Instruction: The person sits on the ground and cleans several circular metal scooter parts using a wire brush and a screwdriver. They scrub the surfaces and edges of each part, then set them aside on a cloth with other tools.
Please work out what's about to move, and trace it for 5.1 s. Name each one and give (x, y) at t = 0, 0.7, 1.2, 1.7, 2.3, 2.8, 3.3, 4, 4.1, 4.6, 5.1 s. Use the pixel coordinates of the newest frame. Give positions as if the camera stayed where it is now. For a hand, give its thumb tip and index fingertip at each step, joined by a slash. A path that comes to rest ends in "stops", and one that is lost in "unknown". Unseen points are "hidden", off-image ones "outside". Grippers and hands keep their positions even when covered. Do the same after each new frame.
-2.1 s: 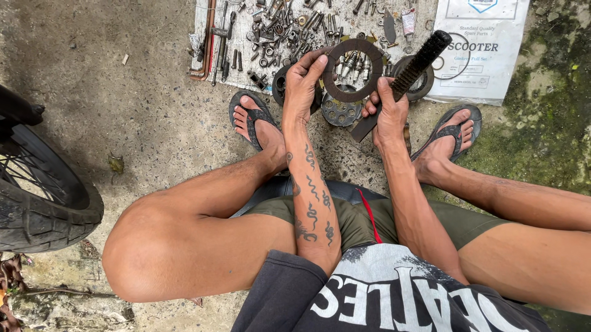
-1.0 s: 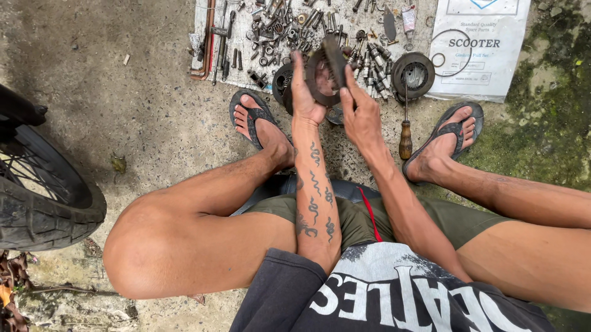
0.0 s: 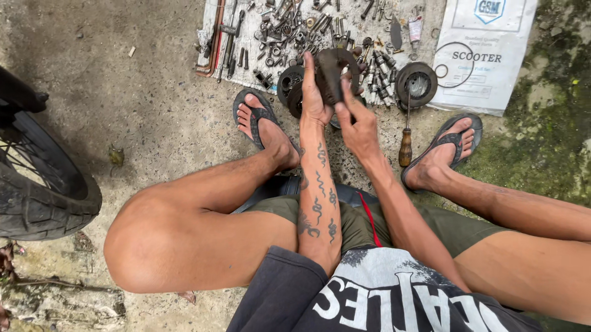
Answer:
black wire brush: (338, 92) (351, 82) (402, 85) (415, 81) (396, 80) (396, 90) (397, 77) (339, 93) (347, 83) (351, 80) (352, 81)
brown and brass clutch friction plate: (335, 77) (335, 79) (357, 75) (366, 74) (344, 64) (366, 91) (356, 75) (310, 71) (331, 67) (328, 72) (332, 67)
left hand: (308, 56)/(344, 45) (295, 64)/(340, 54) (341, 59)/(352, 45) (332, 63)/(349, 58) (345, 70)/(353, 55) (367, 94)/(374, 88) (319, 46)/(373, 39) (265, 57)/(304, 29) (307, 51)/(325, 41) (312, 52)/(331, 45) (305, 48)/(323, 40)
right hand: (347, 101)/(357, 77) (348, 94)/(360, 73) (381, 84)/(387, 96) (391, 78)/(395, 90) (388, 84)/(401, 73) (401, 71)/(390, 94) (374, 85)/(388, 75) (340, 108)/(344, 82) (345, 97)/(352, 72) (348, 89)/(360, 65) (351, 93)/(366, 68)

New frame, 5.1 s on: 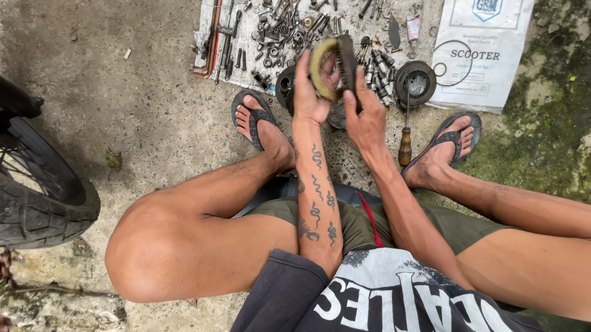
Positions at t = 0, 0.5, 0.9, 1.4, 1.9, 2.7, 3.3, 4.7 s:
black wire brush: (351, 83) (336, 90) (375, 88) (397, 89) (408, 89) (407, 91) (409, 86) (401, 88)
brown and brass clutch friction plate: (331, 69) (336, 67) (342, 69) (352, 76) (360, 78) (358, 80) (358, 83) (354, 76)
left hand: (303, 51)/(321, 43) (298, 49)/(340, 46) (317, 51)/(335, 40) (330, 55)/(340, 53) (342, 60)/(343, 54) (335, 61)/(334, 62) (336, 62)/(341, 66) (328, 51)/(346, 44)
right hand: (350, 95)/(365, 70) (341, 99)/(355, 73) (362, 91)/(364, 87) (373, 85)/(384, 96) (389, 82)/(392, 87) (392, 84)/(392, 85) (391, 82)/(392, 87) (383, 84)/(390, 87)

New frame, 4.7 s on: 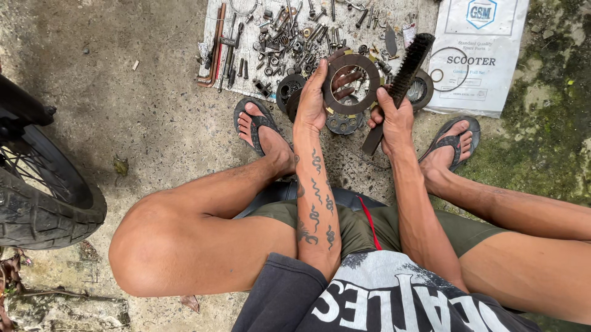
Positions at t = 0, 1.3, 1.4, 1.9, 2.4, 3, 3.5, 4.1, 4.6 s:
black wire brush: (397, 93) (395, 91) (392, 88) (355, 96) (391, 92) (376, 127) (438, 115) (457, 84) (383, 86)
brown and brass clutch friction plate: (351, 83) (357, 90) (360, 89) (338, 89) (352, 88) (310, 107) (311, 103) (308, 102) (302, 114)
gray steel clutch plate with inner teeth: (413, 89) (413, 89) (413, 89) (413, 89) (413, 89) (413, 89) (413, 89) (429, 70) (339, 85)
left hand: (325, 60)/(342, 52) (327, 69)/(382, 56) (319, 65)/(371, 52) (311, 67)/(335, 66) (332, 70)/(343, 58) (307, 90)/(309, 90) (306, 91)/(291, 90) (318, 80)/(307, 78) (298, 66)/(345, 51)
right hand: (379, 90)/(386, 93) (379, 88)/(384, 94) (379, 88)/(385, 94) (346, 106)/(363, 77) (388, 88)/(391, 86) (366, 126)/(378, 125) (424, 111)/(434, 114) (435, 82)/(443, 82) (369, 85)/(378, 81)

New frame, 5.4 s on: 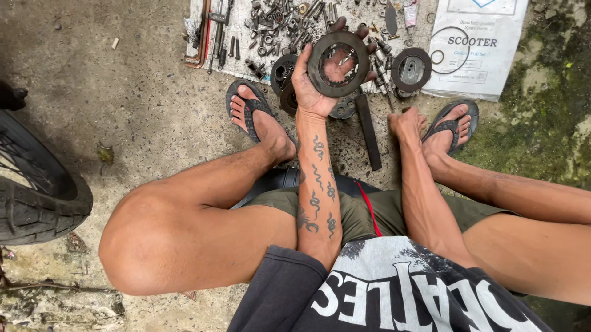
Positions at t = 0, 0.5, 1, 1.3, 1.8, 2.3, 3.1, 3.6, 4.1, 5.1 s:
gray steel clutch plate with inner teeth: (338, 64) (326, 59) (328, 61) (341, 60) (344, 61) (343, 60) (340, 60) (342, 61) (361, 56) (330, 58)
wooden-handled screwdriver: (393, 113) (409, 64) (358, 98) (360, 105) (363, 107) (360, 104) (357, 106) (368, 101) (388, 96) (377, 103)
left hand: (311, 46)/(346, 24) (300, 43)/(328, 21) (306, 43)/(330, 26) (322, 41)/(348, 25) (325, 45)/(352, 28) (323, 41)/(349, 27) (323, 40)/(350, 28) (322, 39)/(350, 29) (334, 46)/(342, 52) (303, 48)/(332, 27)
right hand: (392, 113)/(417, 104) (399, 62)/(400, 43) (348, 83)/(363, 52) (349, 82)/(354, 55) (353, 79)/(357, 56) (348, 79)/(352, 56) (345, 79)/(349, 56) (359, 73)/(365, 48) (378, 65)/(379, 69) (375, 66)/(373, 79)

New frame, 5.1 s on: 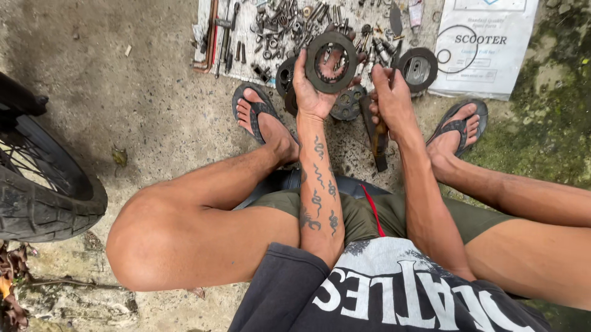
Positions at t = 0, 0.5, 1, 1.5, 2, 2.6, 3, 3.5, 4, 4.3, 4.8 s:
gray steel clutch plate with inner teeth: (331, 62) (330, 62) (338, 65) (338, 65) (346, 69) (352, 67) (350, 69) (362, 62) (362, 57) stops
wooden-handled screwdriver: (380, 106) (377, 102) (348, 112) (350, 109) (381, 97) (383, 91) (382, 92) (389, 95) (385, 96) stops
left hand: (305, 52)/(333, 31) (307, 47)/(338, 31) (319, 48)/(340, 25) (316, 50)/(340, 30) (327, 47)/(346, 32) (336, 50)/(340, 52) (347, 55)/(342, 51) (346, 60)/(350, 58) (350, 64)/(349, 49) (335, 52)/(342, 52) (350, 67)/(345, 52)
right hand: (377, 69)/(376, 81) (365, 89)/(365, 84) (344, 91)/(341, 63) (347, 87)/(347, 60) (369, 75)/(373, 84) (371, 73)/(371, 82) (370, 73)/(368, 82) (383, 70)/(383, 80) (377, 73)/(379, 80) (369, 76)/(375, 82) (370, 76)/(373, 82)

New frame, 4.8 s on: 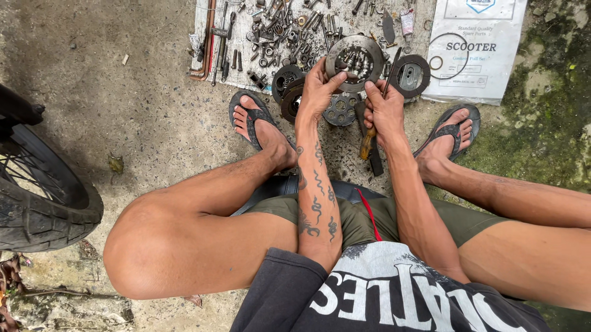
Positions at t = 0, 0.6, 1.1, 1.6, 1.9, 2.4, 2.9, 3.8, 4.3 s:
black wire brush: (368, 136) (368, 136) (368, 136) (376, 111) (372, 86) (338, 90) (327, 88) (334, 116) (333, 115)
gray steel clutch plate with inner teeth: (355, 64) (336, 56) (334, 68) (313, 61) (318, 66) (319, 67) (327, 69) (314, 68) (312, 64)
wooden-handled screwdriver: (380, 103) (392, 108) (400, 113) (399, 114) stops
left hand: (347, 75)/(342, 60) (322, 62)/(329, 58) (308, 61)/(325, 70) (284, 68)/(305, 46) (288, 60)/(314, 66) (295, 53)/(321, 40) (302, 51)/(328, 40) (300, 59)/(316, 35) (305, 55)/(321, 36)
right hand: (366, 83)/(370, 88) (383, 85)/(383, 81) (390, 101)/(410, 90) (367, 115)/(373, 108) (373, 79)/(383, 57) (338, 102)/(345, 76) (335, 97)/(344, 69) (332, 107)/(333, 84) (327, 113)/(326, 91)

